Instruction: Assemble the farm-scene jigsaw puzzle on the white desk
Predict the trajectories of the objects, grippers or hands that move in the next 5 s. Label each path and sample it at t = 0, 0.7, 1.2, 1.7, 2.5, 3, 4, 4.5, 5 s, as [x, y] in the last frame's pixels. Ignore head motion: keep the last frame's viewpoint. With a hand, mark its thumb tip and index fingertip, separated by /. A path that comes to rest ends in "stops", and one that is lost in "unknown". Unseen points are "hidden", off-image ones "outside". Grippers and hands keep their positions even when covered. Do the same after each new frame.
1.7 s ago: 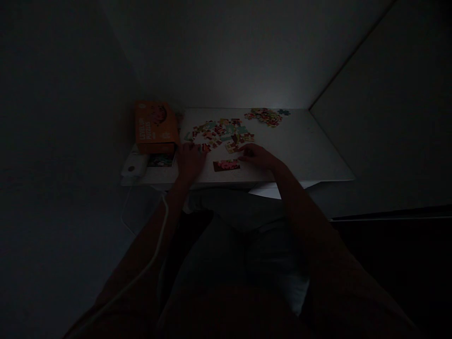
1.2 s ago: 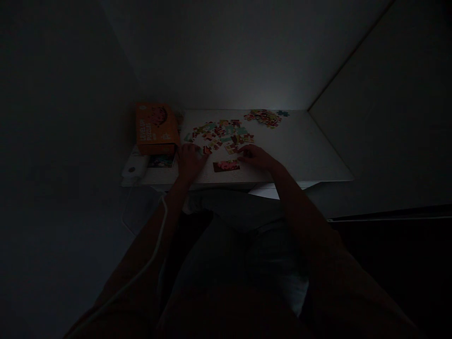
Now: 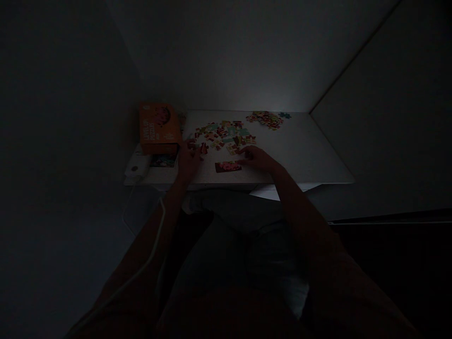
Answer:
left hand: [201, 144]/[195, 141] [209, 156]/[209, 151] [211, 157]/[208, 146] [210, 156]/[202, 146] [213, 158]/[208, 147] [214, 160]/[206, 147] [213, 159]/[205, 146] [214, 157]/[205, 146] [221, 168]/[208, 147]
right hand: [238, 163]/[238, 155] [238, 163]/[238, 155] [241, 156]/[239, 148] [238, 157]/[235, 149] [239, 141]/[238, 137] [214, 133]/[213, 124] [235, 125]/[241, 122] [242, 117]/[246, 118] [250, 114]/[252, 117]

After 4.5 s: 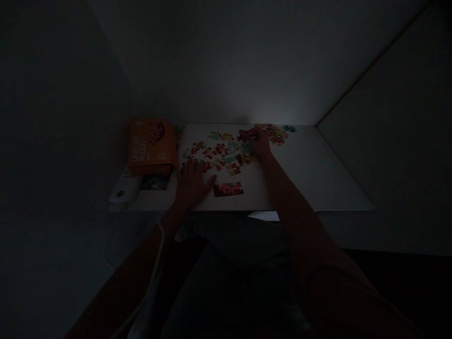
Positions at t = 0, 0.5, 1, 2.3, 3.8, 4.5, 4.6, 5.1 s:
dark red and green puzzle piece: [244, 136] [250, 133] [244, 140] [250, 139] [248, 167] [245, 173] [246, 175] [247, 189]
left hand: [213, 176]/[203, 163] [220, 189]/[206, 164] [207, 172]/[197, 160] [192, 166]/[195, 172] [203, 167]/[198, 174] [204, 167]/[200, 173] [207, 170]/[202, 173] [219, 187]/[212, 177]
right hand: [244, 132]/[249, 132] [253, 128]/[255, 131] [244, 138]/[247, 135] [246, 133]/[248, 136] [245, 169]/[249, 158] [247, 175]/[249, 164] [247, 177]/[249, 171] [245, 190]/[244, 185]

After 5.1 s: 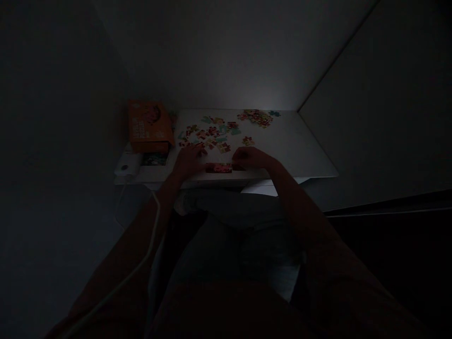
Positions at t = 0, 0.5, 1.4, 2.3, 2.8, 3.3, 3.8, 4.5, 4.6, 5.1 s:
yellow and red puzzle piece: [224, 148] [224, 148] [224, 148] [224, 148] [224, 148] [224, 148] [224, 148] [230, 146] [235, 143] [235, 142]
left hand: [212, 164]/[205, 156] [213, 164]/[206, 156] [205, 156]/[204, 152] [200, 150]/[193, 141] [206, 152]/[201, 145] [205, 150]/[186, 139] [204, 152]/[203, 144] [205, 154]/[203, 145] [206, 154]/[203, 145] [215, 132]/[210, 124]
right hand: [234, 164]/[234, 161] [232, 166]/[232, 163] [252, 147]/[251, 147] [251, 149]/[252, 142] [251, 149]/[252, 143] [251, 149]/[252, 143] [250, 149]/[252, 142] [232, 149]/[229, 149] [236, 145]/[233, 143] [239, 142]/[239, 137]

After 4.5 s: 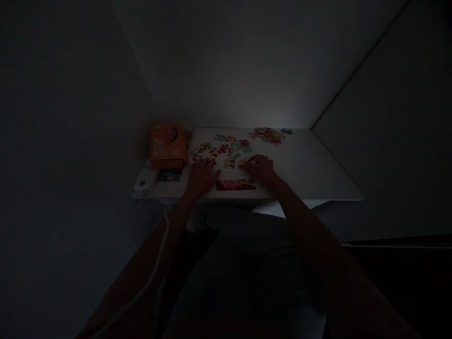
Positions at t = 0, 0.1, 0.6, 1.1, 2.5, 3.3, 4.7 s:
left hand: [218, 171]/[215, 161] [218, 171]/[215, 162] [227, 149]/[223, 141] [219, 141]/[217, 138] [242, 156]/[244, 147] [219, 167]/[215, 158] [219, 166]/[216, 156]
right hand: [244, 167]/[241, 166] [248, 163]/[245, 160] [251, 160]/[251, 154] [250, 159]/[252, 153] [249, 158]/[253, 153] [248, 160]/[249, 155] [251, 162]/[247, 159]

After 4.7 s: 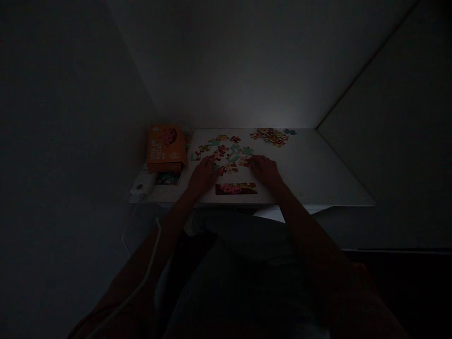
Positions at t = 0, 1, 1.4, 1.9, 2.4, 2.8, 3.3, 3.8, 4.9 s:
left hand: [219, 168]/[215, 158] [215, 167]/[209, 160] [217, 168]/[209, 161] [220, 170]/[212, 160] [220, 168]/[206, 159] [219, 167]/[207, 161] [223, 174]/[227, 169] [224, 175]/[228, 167] [226, 180]/[230, 171]

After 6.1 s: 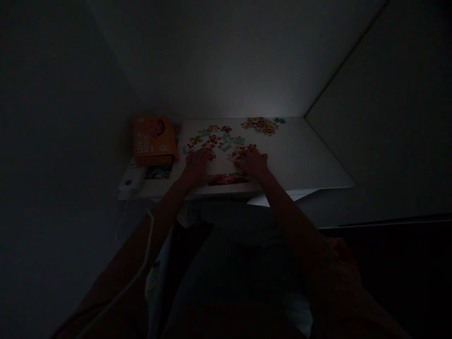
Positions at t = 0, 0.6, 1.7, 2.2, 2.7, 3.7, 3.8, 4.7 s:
yellow and red puzzle piece: [238, 155] [231, 146] [248, 171] [248, 168] hidden hidden hidden hidden
orange and green puzzle piece: hidden hidden [253, 148] [253, 148] [253, 149] [253, 150] [252, 150] [247, 170]
left hand: [220, 176]/[211, 148] [212, 175]/[201, 150] stops
right hand: [235, 162]/[239, 155] [237, 148]/[239, 143] [247, 169]/[248, 169] [252, 165]/[254, 164] [247, 155]/[253, 147] [246, 154]/[248, 147] [246, 155]/[245, 149] [244, 172]/[246, 168]

